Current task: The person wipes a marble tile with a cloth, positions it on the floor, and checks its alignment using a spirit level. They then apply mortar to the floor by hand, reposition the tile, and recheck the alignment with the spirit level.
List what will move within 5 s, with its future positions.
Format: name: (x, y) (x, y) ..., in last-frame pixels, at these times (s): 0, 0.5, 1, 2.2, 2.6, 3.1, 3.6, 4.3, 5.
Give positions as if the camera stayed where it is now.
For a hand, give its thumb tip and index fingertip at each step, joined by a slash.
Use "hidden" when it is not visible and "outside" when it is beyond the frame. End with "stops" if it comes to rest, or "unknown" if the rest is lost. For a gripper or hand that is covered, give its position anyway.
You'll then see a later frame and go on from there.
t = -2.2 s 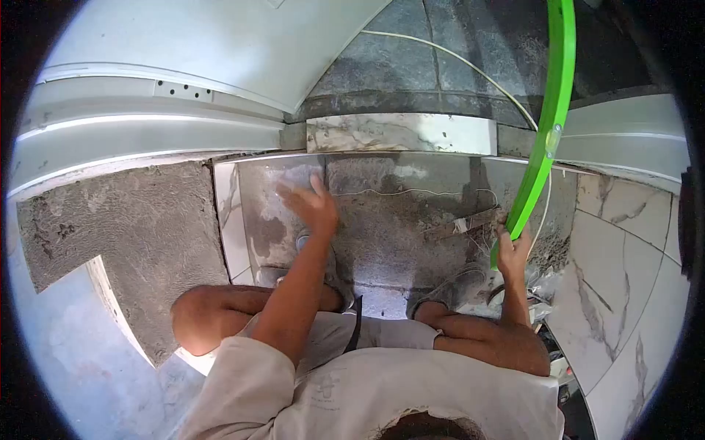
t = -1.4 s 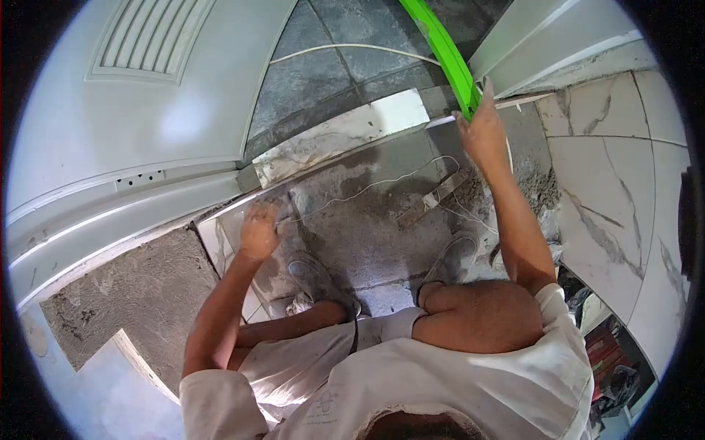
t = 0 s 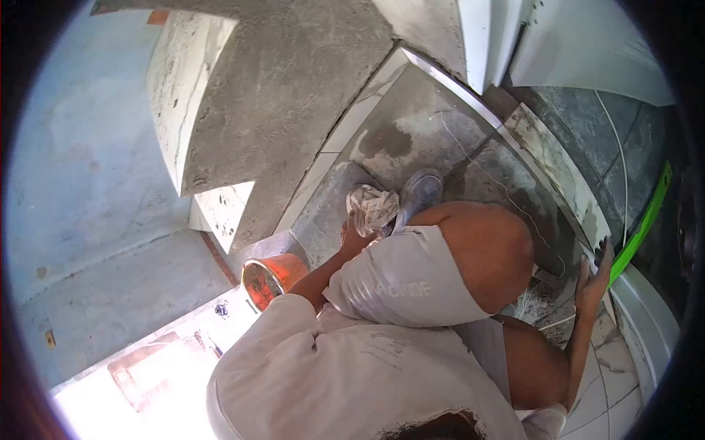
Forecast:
dirty white cloth: (371, 208) (338, 205) (498, 210) (521, 225) (552, 227) (567, 196) (566, 193) (569, 210) (565, 186)
left hand: (374, 235)/(350, 210) (327, 185)/(332, 175) (521, 171)/(534, 173) (534, 207)/(549, 200) (541, 217)/(553, 212) (537, 180)/(553, 170) (536, 177)/(549, 167) (539, 177)/(552, 168) (531, 160)/(537, 154)
right hand: (587, 256)/(606, 241) (574, 270)/(583, 248) (518, 208)/(511, 183) (557, 225)/(565, 207) (568, 232)/(586, 228) (556, 205)/(564, 200) (556, 203)/(564, 196) (579, 221)/(582, 223) (546, 188)/(551, 186)

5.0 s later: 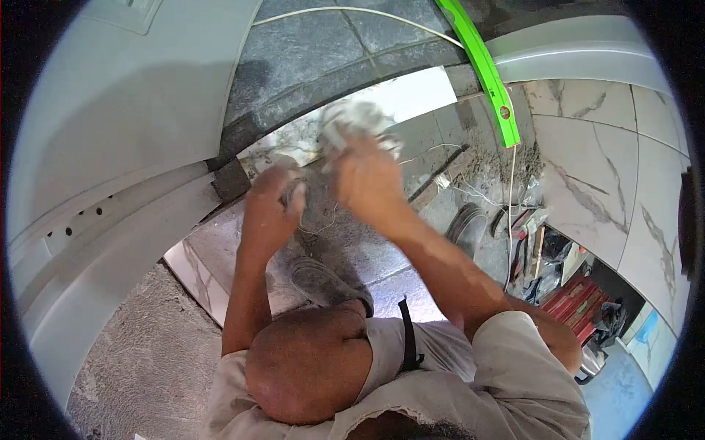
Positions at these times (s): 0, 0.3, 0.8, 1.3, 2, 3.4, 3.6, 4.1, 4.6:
dirty white cloth: (352, 128) (320, 239) (379, 180) (380, 216) (351, 238) (419, 100) (409, 96) (354, 115) (322, 141)
left hand: (299, 189)/(295, 174) (279, 219)/(273, 196) (370, 200)/(371, 177) (328, 217)/(337, 208) (312, 282)/(319, 268) (330, 190)/(311, 164) (277, 207)/(256, 188) (269, 211)/(248, 193) (264, 213)/(245, 193)
right hand: (343, 173)/(343, 159) (337, 238)/(321, 214) (385, 143)/(390, 134) (423, 186)/(419, 185) (390, 250)/(391, 204) (427, 96)/(433, 68) (406, 101)/(412, 73) (331, 140)/(333, 102) (294, 161)/(293, 124)

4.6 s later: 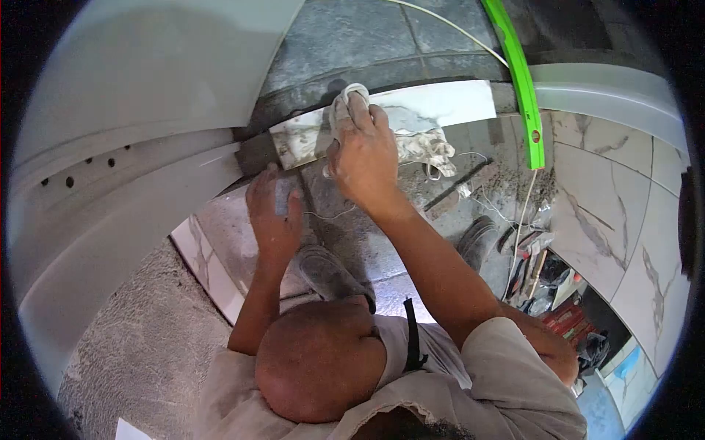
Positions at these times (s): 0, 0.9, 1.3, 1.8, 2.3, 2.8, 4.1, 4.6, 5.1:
dirty white cloth: (369, 130) (359, 173) (338, 154) (406, 151) (350, 153) (431, 175) (366, 191) (383, 215) (383, 213)
left hand: (290, 194)/(272, 170) (260, 207)/(250, 184) (267, 200)/(260, 177) (284, 193)/(280, 169) (301, 195)/(294, 169) (310, 201)/(312, 190) (296, 178)/(299, 155) (344, 247)/(345, 223) (350, 221)/(350, 210)
right hand: (335, 145)/(342, 106) (301, 223)/(284, 202) (321, 184)/(307, 152) (416, 160)/(413, 124) (296, 169)/(279, 137) (467, 156)/(470, 146) (322, 204)/(326, 200) (428, 198)/(415, 170) (424, 190)/(430, 185)

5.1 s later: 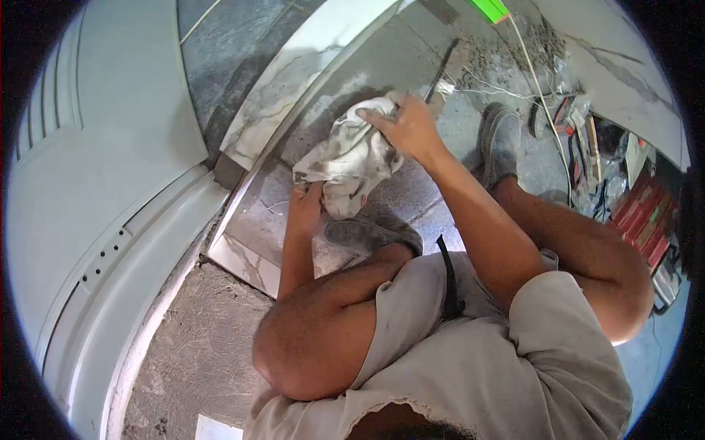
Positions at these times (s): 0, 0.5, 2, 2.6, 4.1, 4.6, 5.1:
dirty white cloth: (350, 157) (362, 106) (369, 77) (329, 110) (355, 230) (375, 200) (375, 200)
left hand: (324, 181)/(326, 170) (326, 120)/(351, 118) (376, 84)/(374, 71) (315, 143)/(317, 131) (318, 252)/(319, 233) (324, 83)/(298, 65) (347, 45)/(327, 23)
right hand: (371, 115)/(384, 104) (393, 46)/(393, 48) (398, 19)/(405, 11) (335, 77)/(341, 66) (320, 238)/(310, 191) (458, 70)/(444, 41) (461, 26)/(454, 7)

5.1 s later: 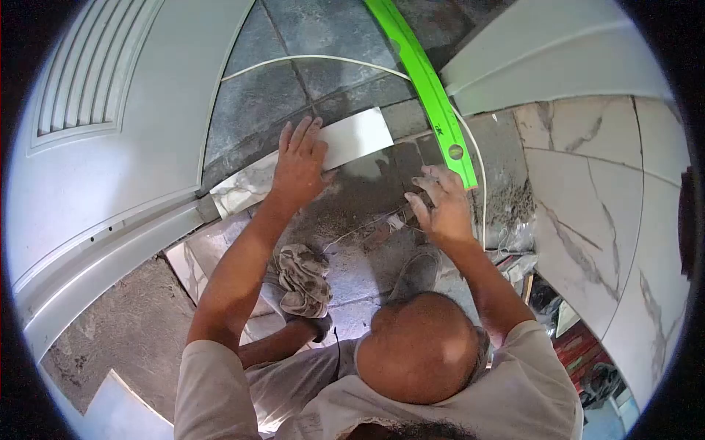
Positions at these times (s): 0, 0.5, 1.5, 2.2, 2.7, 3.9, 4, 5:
green spirit level: (427, 84) (427, 84) (324, 117) (319, 148) (321, 150) (305, 159) (304, 159) (292, 161)
left hand: (330, 170)/(322, 148) (310, 196)/(312, 180) (305, 193)/(305, 183) (307, 192)/(305, 184) (304, 194)/(305, 185) (280, 199)/(279, 187) stops
right hand: (414, 198)/(419, 179) (414, 152)/(427, 122) (351, 242)/(354, 203) (355, 274)/(359, 234) (356, 284)/(362, 236) (340, 278)/(344, 234) (339, 278)/(343, 233) (372, 174)/(371, 160)

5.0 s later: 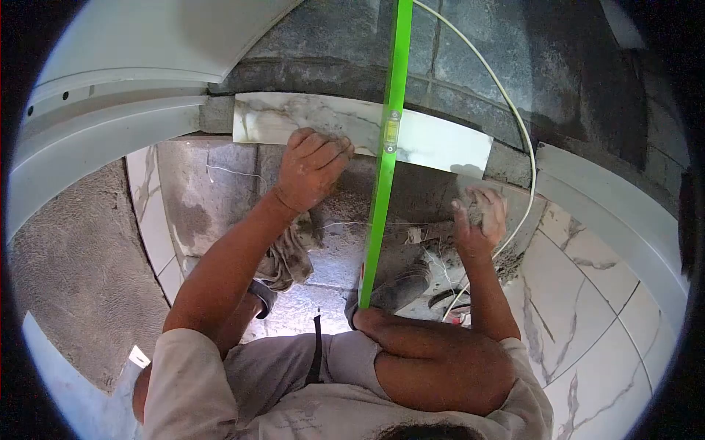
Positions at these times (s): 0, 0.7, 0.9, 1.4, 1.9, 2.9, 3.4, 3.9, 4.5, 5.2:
left hand: (340, 166)/(349, 151) (338, 169)/(349, 151) (337, 172)/(352, 150) (337, 170)/(352, 150) (339, 173)/(352, 150) (335, 140)/(342, 126) (336, 142)/(341, 128) (334, 152)/(345, 127) (335, 149)/(352, 123) (348, 152)/(364, 95)
right hand: (457, 201)/(469, 190) (439, 172)/(447, 138) (438, 171)/(445, 139) (438, 170)/(445, 137) (437, 171)/(446, 139) (438, 171)/(448, 140) (437, 171)/(447, 140) (439, 171)/(447, 136) (452, 174)/(464, 139) (453, 169)/(467, 143)

